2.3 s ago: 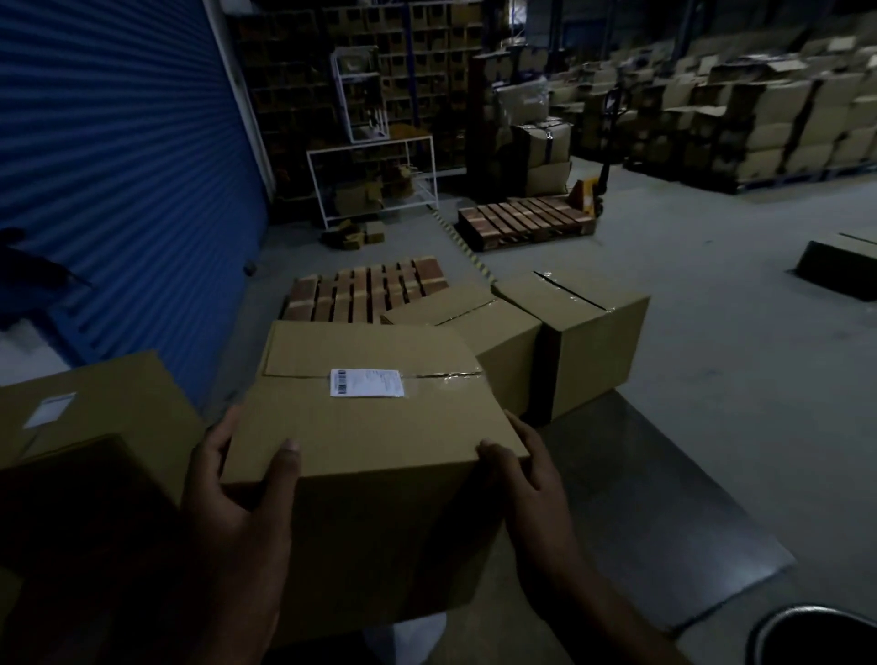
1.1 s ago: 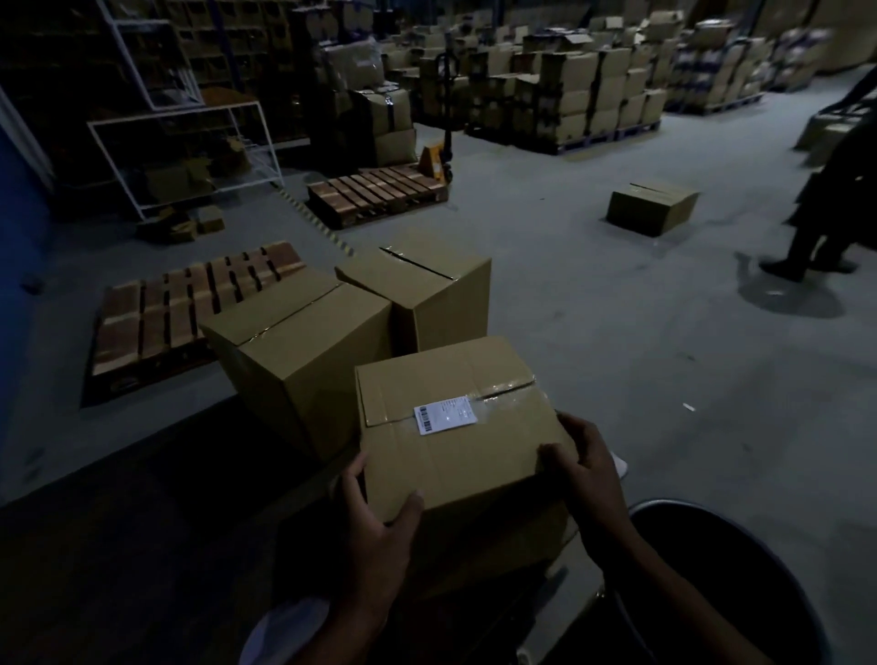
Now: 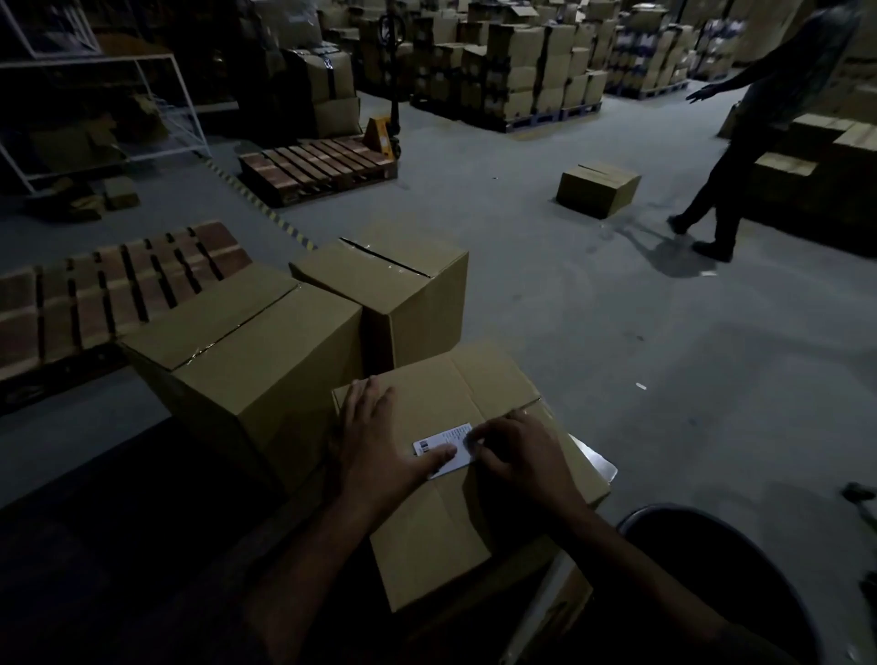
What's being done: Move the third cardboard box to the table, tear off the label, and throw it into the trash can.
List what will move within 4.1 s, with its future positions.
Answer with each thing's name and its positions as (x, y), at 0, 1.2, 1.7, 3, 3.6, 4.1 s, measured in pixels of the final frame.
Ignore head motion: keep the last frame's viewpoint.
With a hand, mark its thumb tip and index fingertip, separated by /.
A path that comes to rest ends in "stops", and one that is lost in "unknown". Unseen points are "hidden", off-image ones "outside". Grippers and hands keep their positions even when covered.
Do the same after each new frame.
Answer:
taped cardboard box: (463, 473) (461, 480) (455, 500) (445, 510) stops
white barcode label: (444, 450) (488, 467) (488, 467) (459, 515) (465, 502) (477, 500)
left hand: (451, 435)/(389, 375) (428, 408)/(378, 381) (395, 460)/(317, 428) (442, 466)/(368, 419) stops
right hand: (472, 440)/(469, 430) (518, 470)/(521, 465) (524, 442)/(517, 429) (447, 465)/(442, 452) (461, 468)/(465, 459) (462, 470)/(469, 463)

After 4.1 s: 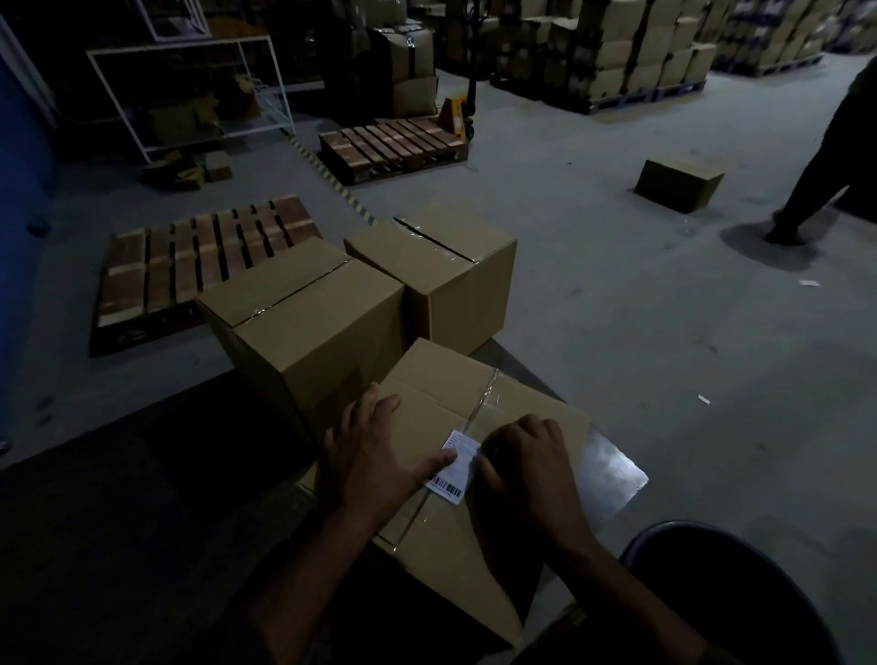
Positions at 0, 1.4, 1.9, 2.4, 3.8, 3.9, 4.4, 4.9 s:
taped cardboard box: (452, 487) (476, 504) (478, 499) (476, 500) (462, 510) stops
white barcode label: (452, 468) (491, 485) (498, 470) (526, 484) (451, 500) (448, 498) (442, 492) (436, 491)
left hand: (455, 443)/(394, 389) (453, 446)/(381, 386) (479, 449)/(420, 402) (468, 441)/(412, 400) (477, 466)/(404, 392) (476, 466)/(406, 393) stops
right hand: (476, 450)/(484, 445) (486, 437)/(484, 438) (479, 442)/(480, 437) (492, 450)/(496, 443) (482, 457)/(493, 451) (480, 455)/(489, 445) (470, 447)/(473, 439) (465, 451)/(464, 435)

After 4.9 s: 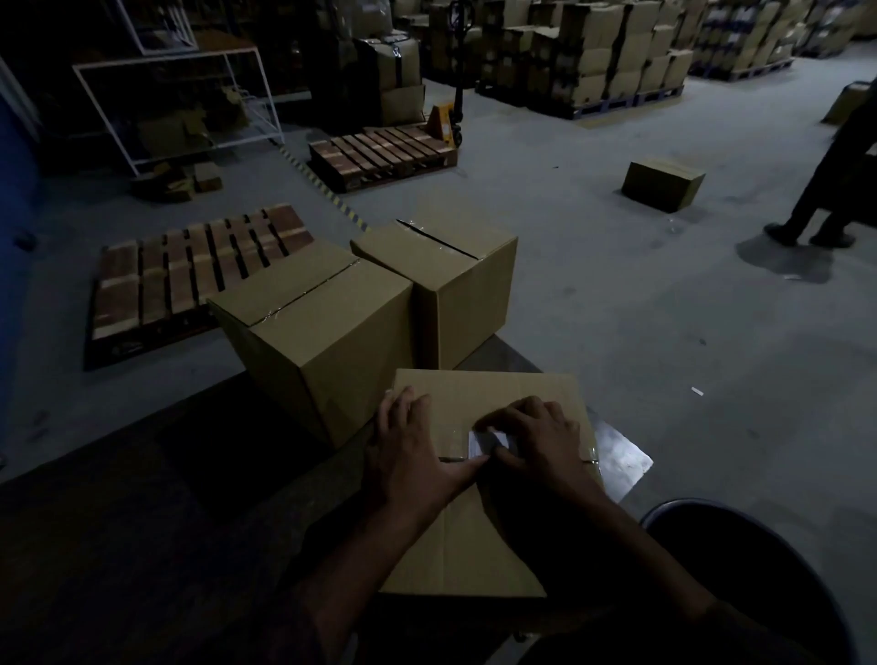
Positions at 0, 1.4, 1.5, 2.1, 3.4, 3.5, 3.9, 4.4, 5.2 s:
taped cardboard box: (482, 491) (478, 511) (479, 513) (476, 514) (478, 516) (479, 515) (477, 515) (477, 515) (467, 503)
white barcode label: (484, 444) (486, 454) (483, 454) (483, 457) (483, 454) (483, 455) (483, 453) (482, 457) (654, 526)
left hand: (490, 444)/(426, 388) (428, 482)/(364, 412) (466, 465)/(408, 392) (504, 476)/(472, 428) (493, 469)/(472, 423) (492, 469)/(475, 425) (493, 467)/(474, 427) (442, 451)/(452, 407) (542, 485)/(555, 447)
right hand: (484, 432)/(480, 420) (519, 427)/(525, 416) (514, 430)/(514, 422) (508, 426)/(506, 420) (497, 414)/(512, 425) (490, 419)/(517, 427) (497, 423)/(511, 423) (494, 441)/(499, 430) (689, 524)/(686, 522)

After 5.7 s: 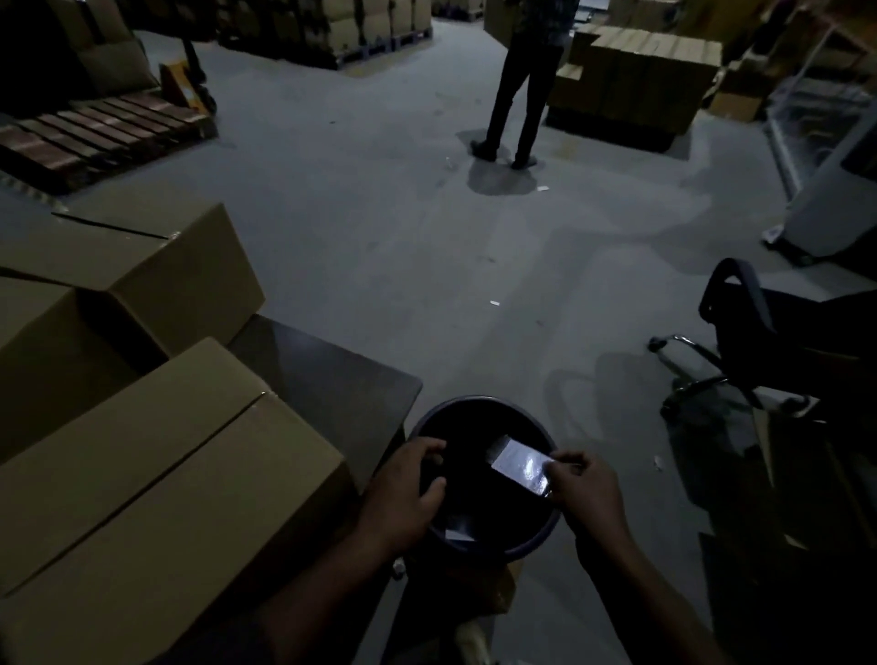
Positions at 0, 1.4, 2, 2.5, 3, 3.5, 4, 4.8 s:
taped cardboard box: (158, 514) (183, 517) (145, 522) (8, 531) outside outside outside outside
taped cardboard box: (48, 370) (48, 370) (48, 370) (48, 370) (48, 370) (48, 370) (48, 370) (51, 419)
left hand: (440, 474)/(444, 439) (200, 484)/(161, 449) (95, 550)/(64, 518) outside outside outside outside outside
right hand: (547, 466)/(548, 458) (211, 459)/(203, 419) (229, 438)/(260, 385) (196, 391)/(232, 339) outside outside outside outside/(26, 277)

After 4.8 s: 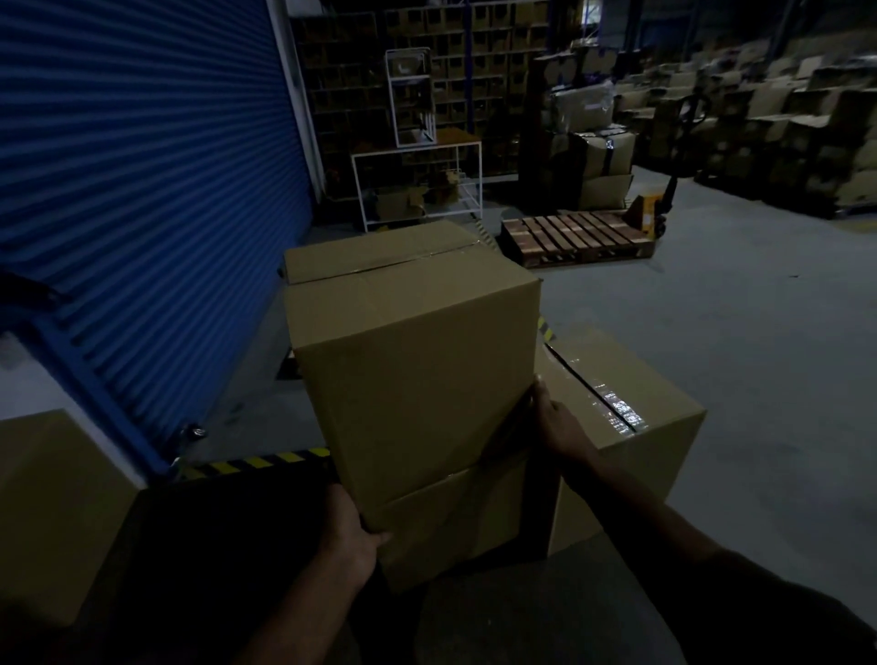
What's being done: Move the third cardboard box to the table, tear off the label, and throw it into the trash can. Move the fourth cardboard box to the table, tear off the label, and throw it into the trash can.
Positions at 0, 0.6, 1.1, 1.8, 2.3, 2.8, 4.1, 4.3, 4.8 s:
taped cardboard box: (414, 357) (413, 333) stops
taped cardboard box: (449, 521) (417, 511) stops
taped cardboard box: (617, 432) (617, 432) (593, 426) (580, 436) (581, 463) stops
cardboard box with white label: (58, 507) (58, 507) (58, 507) (58, 507) (58, 507) (58, 507) outside outside (2, 640)
left hand: (349, 458)/(369, 455) (305, 498)/(319, 504) (566, 493)/(531, 466) (558, 492)/(510, 463) (498, 531)/(495, 507) outside/(216, 653) outside outside outside
right hand: (537, 369)/(516, 419) (560, 405)/(536, 424) (680, 390)/(711, 397) (641, 422)/(660, 431) (553, 503)/(571, 476) (250, 641)/(245, 620) outside outside outside/(26, 621)

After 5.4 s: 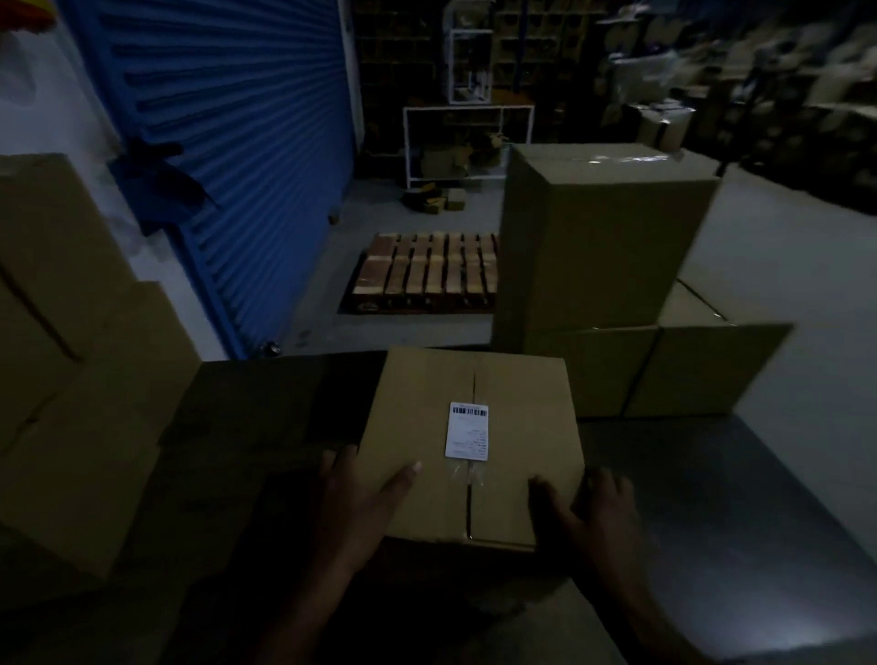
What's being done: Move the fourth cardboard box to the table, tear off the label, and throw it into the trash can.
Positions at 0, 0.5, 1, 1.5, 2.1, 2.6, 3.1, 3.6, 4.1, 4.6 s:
cardboard box with white label: (469, 473) (673, 515) (726, 493) (722, 484) (720, 485) (720, 487) (718, 487) (716, 489) (720, 483) (722, 492)
left hand: (419, 457)/(380, 450) (636, 496)/(560, 473) (718, 453)/(640, 387) (723, 462)/(651, 389) (725, 459)/(656, 389) (723, 458)/(656, 389) (728, 460)/(653, 387) (722, 464)/(654, 389) (734, 446)/(685, 362) (719, 418)/(659, 386)
right hand: (537, 471)/(570, 476) (767, 527)/(783, 542) (729, 473)/(735, 452) (718, 450)/(721, 444) (717, 446)/(708, 435) (720, 443)/(712, 446) (721, 446)/(718, 451) (725, 455)/(731, 456) (778, 535)/(773, 524) (792, 571)/(800, 552)

